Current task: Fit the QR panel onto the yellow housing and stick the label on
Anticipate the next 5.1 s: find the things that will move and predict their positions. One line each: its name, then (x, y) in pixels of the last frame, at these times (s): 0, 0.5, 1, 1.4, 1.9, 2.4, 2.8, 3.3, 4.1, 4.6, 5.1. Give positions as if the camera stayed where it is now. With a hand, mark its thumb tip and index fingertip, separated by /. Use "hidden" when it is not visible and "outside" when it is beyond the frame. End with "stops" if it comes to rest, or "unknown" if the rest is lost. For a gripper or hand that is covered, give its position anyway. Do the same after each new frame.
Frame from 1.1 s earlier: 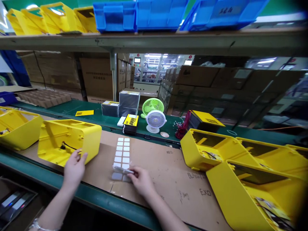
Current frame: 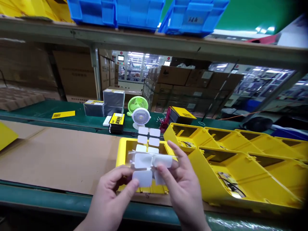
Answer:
sheet of white stickers: (148, 157) (132, 142) (118, 163) (119, 162) (119, 161) (120, 160) (120, 159) (122, 159) (101, 158) (105, 159) (105, 159)
small white sticker: (142, 178) (141, 167) (140, 170) (143, 173) (140, 176) (136, 177) (136, 176) (132, 177) (147, 181) (139, 165) (138, 166)
left hand: (137, 183)/(138, 174) (134, 172)/(136, 170) (139, 177)/(140, 176) (138, 177)/(139, 177) (142, 181)/(142, 171) (136, 179)/(141, 167) (138, 180)/(143, 169) (135, 176)/(141, 169) (88, 168)/(89, 164) (98, 172)/(99, 169) (98, 172)/(99, 169)
right hand: (162, 164)/(172, 143) (148, 178)/(144, 171) (142, 180)/(140, 175) (146, 175)/(145, 170) (142, 181)/(139, 170) (138, 180)/(135, 168) (139, 180)/(135, 169) (144, 187)/(133, 175) (157, 187)/(151, 181) (143, 164)/(140, 162) (142, 164)/(139, 163)

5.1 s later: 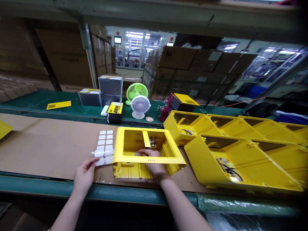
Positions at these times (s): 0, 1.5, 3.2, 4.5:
left hand: (97, 161)/(98, 158) (92, 162)/(91, 158) (121, 166)/(119, 155) (118, 163)/(117, 157)
right hand: (142, 153)/(139, 151) (146, 161)/(141, 153) (193, 204)/(190, 195) (131, 178)/(137, 158)

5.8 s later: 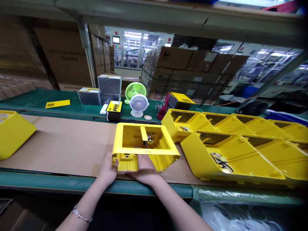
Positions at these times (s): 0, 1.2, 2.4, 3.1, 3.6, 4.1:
yellow plastic housing: (144, 148) (145, 148) (144, 153) stops
left hand: (117, 158)/(116, 149) (117, 158)/(116, 149) (114, 160)/(119, 156) stops
right hand: (127, 173)/(135, 152) (129, 174)/(134, 148) (170, 156)/(169, 143) (153, 171)/(140, 167) (146, 166)/(138, 167) (149, 161)/(145, 163)

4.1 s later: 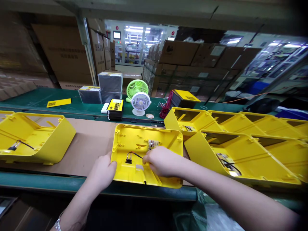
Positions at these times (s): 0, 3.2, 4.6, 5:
yellow plastic housing: (148, 157) (152, 148) stops
yellow QR code panel: (187, 96) (147, 156) (108, 135) (132, 139)
left hand: (114, 162)/(119, 158) (148, 164)/(148, 136) (90, 125)/(93, 113) (116, 134)/(110, 116)
right hand: (152, 164)/(147, 165) (147, 158)/(144, 131) unknown

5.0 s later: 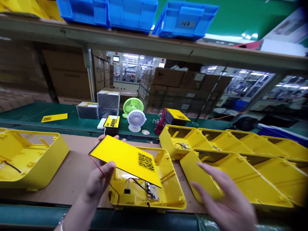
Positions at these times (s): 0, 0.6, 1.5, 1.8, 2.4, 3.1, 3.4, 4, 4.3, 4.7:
yellow plastic housing: (147, 180) (147, 180) (149, 180) (149, 179) (149, 181) (148, 180) (148, 179) (151, 181) (140, 163) (141, 164)
yellow QR code panel: (128, 160) (141, 141) (138, 152) (139, 153) (141, 155) (142, 155) (142, 154) (142, 148) (141, 151) (140, 152)
left hand: (112, 157)/(107, 138) (124, 143)/(126, 141) (123, 148)/(129, 144) (124, 145)/(127, 144) (126, 146)/(126, 148) (125, 147)/(125, 148) (120, 149)/(124, 148) (120, 148)/(124, 148) (111, 163)/(126, 152) (132, 152)/(128, 136)

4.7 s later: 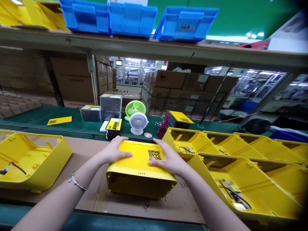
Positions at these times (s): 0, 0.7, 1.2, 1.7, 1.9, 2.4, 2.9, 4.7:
yellow plastic housing: (141, 169) (140, 169) (140, 169) (145, 173) (134, 173) stops
adhesive-backed yellow label: (114, 124) (115, 124) (110, 119) (117, 198) (123, 224) (135, 215) (134, 207) (121, 174)
left hand: (132, 156)/(128, 139) (118, 134)/(114, 124) (102, 123)/(104, 122) (129, 159)/(128, 141) (142, 188)/(141, 168) (130, 182)/(161, 193) (132, 190)/(147, 180) (99, 162)/(108, 143)
right hand: (151, 162)/(154, 140) (150, 143)/(149, 146) (149, 144)/(149, 146) (158, 149)/(154, 146) (143, 178)/(140, 177) (154, 182)/(150, 185) (145, 179)/(144, 167) (194, 207)/(206, 192)

